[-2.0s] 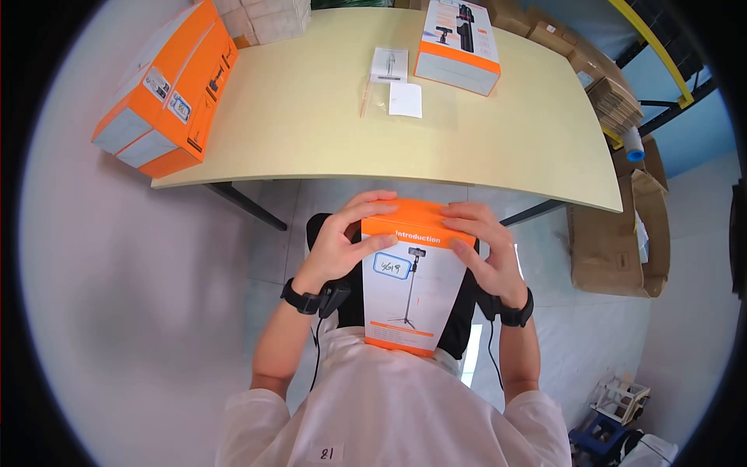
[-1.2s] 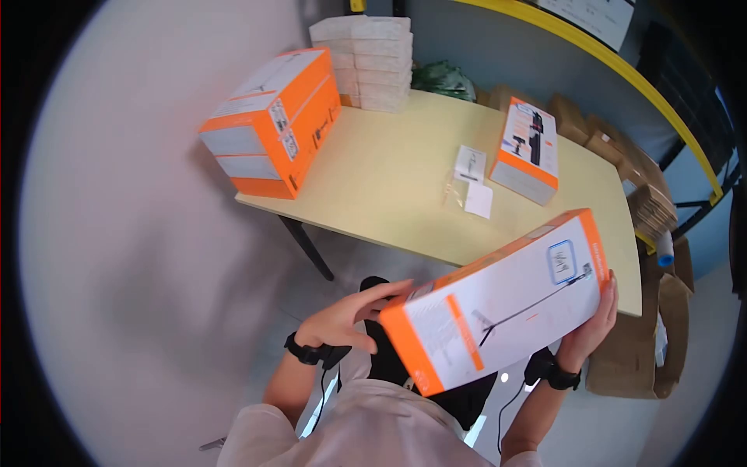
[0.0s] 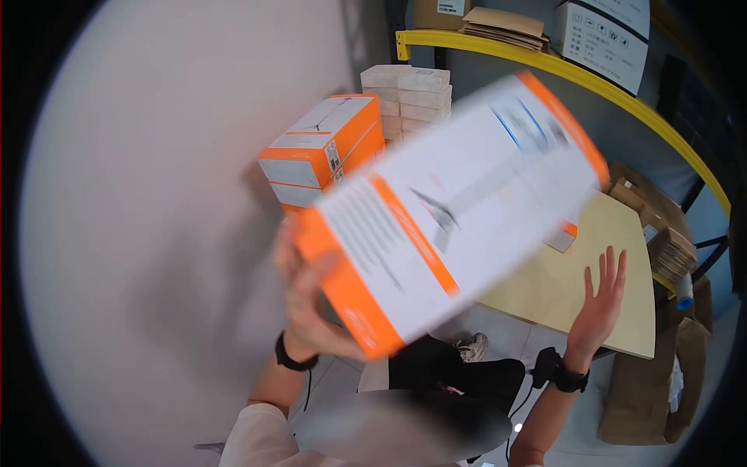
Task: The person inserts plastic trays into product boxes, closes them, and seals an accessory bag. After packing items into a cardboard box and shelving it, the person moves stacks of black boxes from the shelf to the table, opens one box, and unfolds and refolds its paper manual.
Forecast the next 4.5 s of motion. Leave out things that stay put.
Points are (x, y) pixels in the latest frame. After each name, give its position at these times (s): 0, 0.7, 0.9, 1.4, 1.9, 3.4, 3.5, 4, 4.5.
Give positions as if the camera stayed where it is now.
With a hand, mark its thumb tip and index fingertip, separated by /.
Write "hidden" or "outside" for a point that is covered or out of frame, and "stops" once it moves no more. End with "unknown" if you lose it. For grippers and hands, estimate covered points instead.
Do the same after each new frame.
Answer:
orange and white product box: (449, 210) (308, 108) (312, 109) stops
orange and white product box: (564, 236) (564, 236) (564, 236) (559, 198) (570, 226) (497, 368) (491, 367) (481, 340) (458, 343)
left hand: (388, 336)/(331, 249) (306, 137)/(261, 115) (309, 139)/(265, 119) (307, 157)/(257, 127) (419, 269)/(411, 233) (424, 389)/(432, 353) (422, 387)/(430, 350) (417, 372)/(411, 337) (404, 353)/(394, 330)
right hand: (616, 276)/(613, 251) (572, 286)/(573, 282) (572, 286)/(573, 282) (572, 215)/(587, 232) (604, 256)/(591, 274) (521, 408)/(545, 359) (519, 411)/(542, 361) (520, 378)/(528, 373) (552, 387)/(575, 335)

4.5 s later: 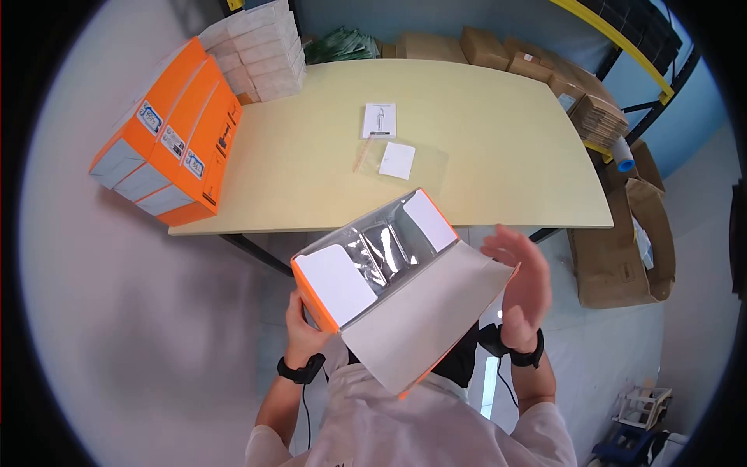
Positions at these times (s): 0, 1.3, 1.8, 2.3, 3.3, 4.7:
orange and white product box: (385, 278) (410, 300) (413, 308) (409, 312) (409, 328) (178, 107)
left hand: (334, 311)/(316, 289) (351, 316)/(332, 287) (353, 317)/(335, 288) (351, 318)/(335, 289) (357, 340)/(350, 306) (81, 228)/(103, 171)
right hand: (508, 313)/(515, 236) (502, 280)/(506, 231) (485, 272)/(478, 261) (476, 276)/(479, 265) (457, 301)/(447, 293) (215, 250)/(239, 130)

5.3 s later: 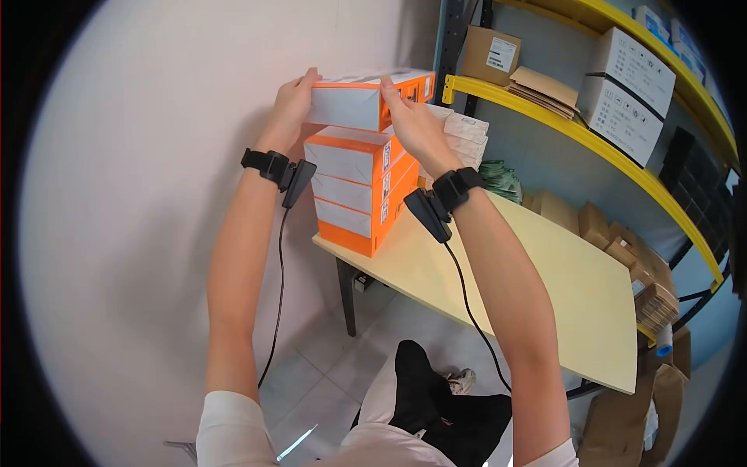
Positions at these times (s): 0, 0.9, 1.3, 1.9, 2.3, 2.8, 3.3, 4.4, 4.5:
orange and white product box: (371, 99) (368, 115) stops
clear plastic bag with white label: (517, 296) (517, 296) (515, 296) (500, 302) (471, 259) (466, 258) (509, 282) stops
white folded paper manual: (513, 260) (513, 260) (513, 260) (513, 260) (514, 260) (508, 260) (538, 306) (557, 298) (557, 298)
left hand: (316, 70)/(324, 78) (315, 153)/(319, 144) (480, 300)/(480, 290) (479, 291)/(478, 296) (456, 258)/(457, 258) (455, 257)/(461, 256) (507, 283)/(507, 286) (513, 298)/(515, 297) (513, 298)/(515, 298)
right hand: (382, 83)/(400, 104) (490, 201)/(492, 195) (518, 299)/(535, 293) (515, 289)/(514, 290) (507, 262)/(519, 266) (503, 271)/(513, 264) (539, 314)/(546, 299) (516, 303)/(521, 289) (517, 303)/(520, 293)

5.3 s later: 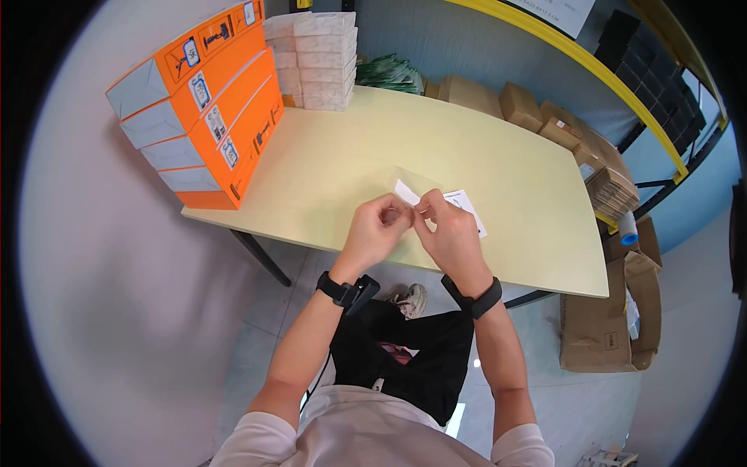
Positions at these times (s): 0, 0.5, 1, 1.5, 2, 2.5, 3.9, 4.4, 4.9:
clear plastic bag with white label: (407, 193) (423, 183) (384, 195) (375, 196) (371, 195) (360, 194) (362, 196) (364, 198) (368, 198)
white folded paper manual: (467, 211) (467, 211) (467, 211) (467, 211) (467, 211) (467, 211) (402, 227) (382, 208) (364, 189)
left hand: (408, 214)/(407, 218) (400, 203)/(403, 206) (371, 187)/(375, 156) (362, 182)/(367, 161) (358, 182)/(374, 162) (351, 178)/(365, 164) (342, 172)/(373, 162) (338, 174)/(373, 162) (356, 180)/(382, 168)
right hand: (419, 211)/(428, 207) (449, 191)/(454, 187) (411, 216)/(410, 210) (397, 216)/(407, 225) (369, 231)/(381, 201) (371, 230)/(371, 212) (401, 237)/(404, 231) (391, 230)/(390, 229) (385, 217)/(424, 202)

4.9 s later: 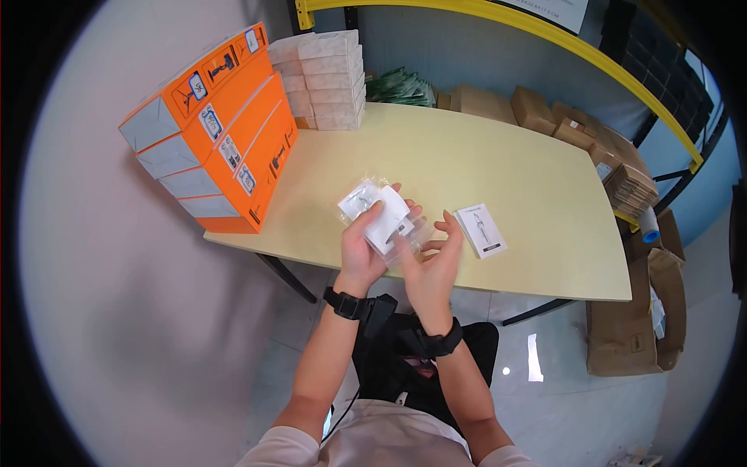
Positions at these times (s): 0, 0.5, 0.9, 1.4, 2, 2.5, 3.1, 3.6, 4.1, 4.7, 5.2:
white folded paper manual: (481, 230) (481, 230) (481, 230) (492, 228) (425, 265) (416, 265) (410, 258) (389, 234) (368, 208) (361, 207) (360, 206)
left hand: (370, 202)/(395, 187) (358, 196)/(388, 185) (357, 193)/(387, 189) (362, 193)/(384, 192) (345, 195)/(377, 192) (342, 196)/(379, 193) (348, 196)/(379, 187) (354, 197)/(383, 186) (359, 199)/(385, 185) (356, 197)/(378, 188) (356, 198)/(376, 189)
right hand: (400, 237)/(439, 220) (399, 242)/(419, 224) (440, 243)/(458, 228) (504, 235)/(515, 240) (449, 267)/(449, 266) (437, 263)/(436, 264) (437, 257)/(432, 257) (417, 244)/(413, 236) (396, 241)/(401, 239) (488, 247)/(509, 244) (488, 245)/(499, 238)

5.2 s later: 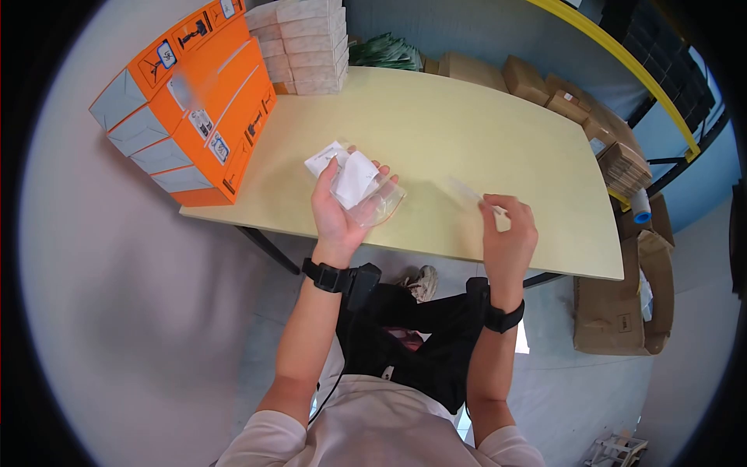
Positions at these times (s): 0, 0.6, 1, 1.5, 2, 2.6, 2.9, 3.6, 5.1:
clear plastic bag with white label: (356, 183) (355, 184) (354, 184) (354, 182) (358, 185) (361, 185) (364, 185) (358, 179) (421, 193)
white folded paper manual: (473, 196) (446, 221) (412, 230) (384, 213) (376, 209) (363, 190) (347, 173) (338, 172) (423, 218)
left hand: (333, 160)/(355, 151) (331, 161)/(353, 151) (327, 162)/(357, 150) (328, 161)/(358, 150) (330, 162)/(361, 148) (333, 161)/(366, 145) (340, 162)/(371, 145) (338, 163)/(356, 138) (398, 184)/(400, 176)
right hand: (478, 212)/(489, 205) (451, 237)/(471, 223) (440, 230)/(446, 227) (411, 215)/(413, 215) (401, 213)/(399, 210) (385, 208)/(380, 211) (376, 204)/(373, 207) (386, 195)/(391, 196) (460, 160)/(450, 160)

